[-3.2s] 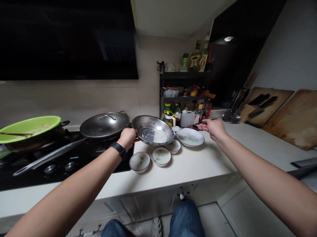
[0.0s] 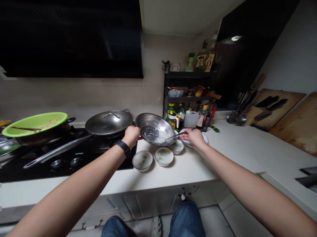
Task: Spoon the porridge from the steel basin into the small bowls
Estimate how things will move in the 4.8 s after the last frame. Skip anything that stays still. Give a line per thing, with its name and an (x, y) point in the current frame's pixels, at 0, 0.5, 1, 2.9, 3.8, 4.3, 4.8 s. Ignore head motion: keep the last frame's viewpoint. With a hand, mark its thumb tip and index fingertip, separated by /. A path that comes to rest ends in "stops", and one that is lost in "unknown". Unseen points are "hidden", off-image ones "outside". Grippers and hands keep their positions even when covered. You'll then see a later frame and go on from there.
long-handled metal spoon: (174, 136) (191, 129) (203, 132) (203, 132) (174, 135) (190, 129) (205, 133)
right hand: (184, 129)/(184, 130) (203, 123)/(202, 123) (207, 132)/(203, 130) (207, 132)/(203, 131) (183, 127)/(185, 129) (204, 124)/(203, 124) (212, 130)/(209, 130)

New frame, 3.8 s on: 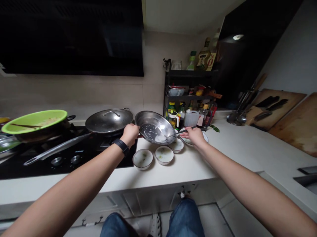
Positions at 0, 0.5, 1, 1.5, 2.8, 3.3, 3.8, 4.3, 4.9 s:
steel basin: (155, 128) (152, 127) (152, 127) (153, 128) (148, 128) (147, 128) (152, 128) stops
long-handled metal spoon: (174, 134) (191, 128) (205, 133) (178, 126) (187, 126) (180, 128) (169, 127) (171, 134) (208, 129)
left hand: (141, 128)/(140, 126) (139, 127)/(137, 125) (137, 127)/(136, 126) (137, 128)/(136, 126) (134, 129)/(132, 127) (134, 128)/(132, 128) (137, 126)/(134, 127) stops
right hand: (184, 126)/(185, 128) (204, 123)/(203, 123) (212, 129)/(209, 130) (185, 124)/(182, 124) (196, 120)/(195, 121) (182, 132)/(178, 130) (174, 126)/(172, 126) (183, 127)/(183, 127) (215, 125)/(213, 125)

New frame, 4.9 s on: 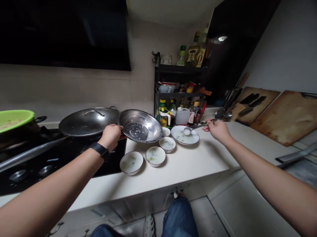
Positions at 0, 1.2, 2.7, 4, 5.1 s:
steel basin: (141, 126) (143, 127) (140, 128) (139, 134) (138, 137)
long-handled metal spoon: (199, 127) (161, 134) (159, 131) (191, 131) (194, 133)
left hand: (125, 128)/(122, 126) (127, 127)/(123, 127) (123, 127)/(120, 127) (123, 139)/(121, 138) (117, 143)/(116, 150)
right hand: (206, 122)/(204, 123) (172, 127)/(171, 127) (166, 124)/(164, 126) (196, 135)/(191, 132) (202, 130)/(201, 130)

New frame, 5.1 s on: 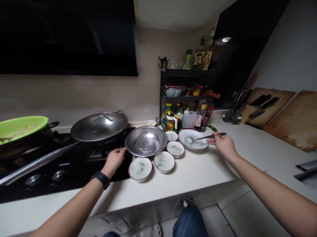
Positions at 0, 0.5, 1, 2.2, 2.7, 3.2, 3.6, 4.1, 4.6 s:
long-handled metal spoon: (204, 138) (202, 130) (170, 131) (204, 137) (204, 132) (180, 129) (161, 139) (196, 133) (199, 132)
left hand: (126, 148)/(125, 155) (122, 175)/(120, 182) (124, 172)/(122, 178) (125, 170)/(126, 170) stops
right hand: (213, 134)/(211, 134) (215, 125)/(213, 124) (179, 125)/(177, 126) (210, 133)/(210, 134) (214, 127)/(214, 127) (192, 124)/(189, 123) (165, 139)/(162, 139) (202, 130)/(200, 131) (214, 128)/(211, 127)

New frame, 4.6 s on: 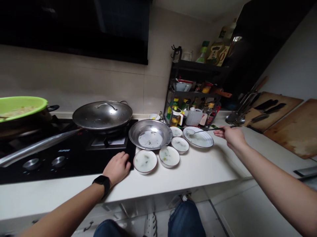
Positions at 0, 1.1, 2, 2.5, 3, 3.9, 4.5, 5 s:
long-handled metal spoon: (206, 130) (196, 124) (207, 128) (177, 127) (181, 127) (208, 133) (179, 128) (186, 126)
right hand: (223, 128)/(220, 126) (202, 127)/(198, 124) (224, 125)/(220, 123) (186, 120)/(185, 121) (188, 131)/(182, 130) (221, 130)/(219, 129) (188, 122)/(187, 123) (192, 131)/(187, 128)

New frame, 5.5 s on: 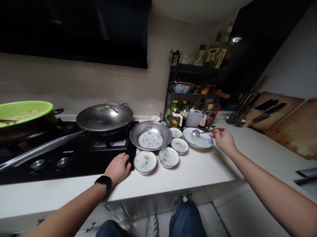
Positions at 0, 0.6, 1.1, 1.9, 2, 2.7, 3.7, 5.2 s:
long-handled metal spoon: (207, 132) (207, 132) (183, 127) (206, 130) (210, 132) (205, 131) (184, 126) (190, 125)
right hand: (215, 130)/(212, 129) (219, 130)/(218, 129) (194, 121)/(193, 121) (214, 127)/(211, 129) (216, 130)/(213, 131) (218, 127)/(216, 126) (189, 129)/(185, 126) (201, 121)/(200, 120)

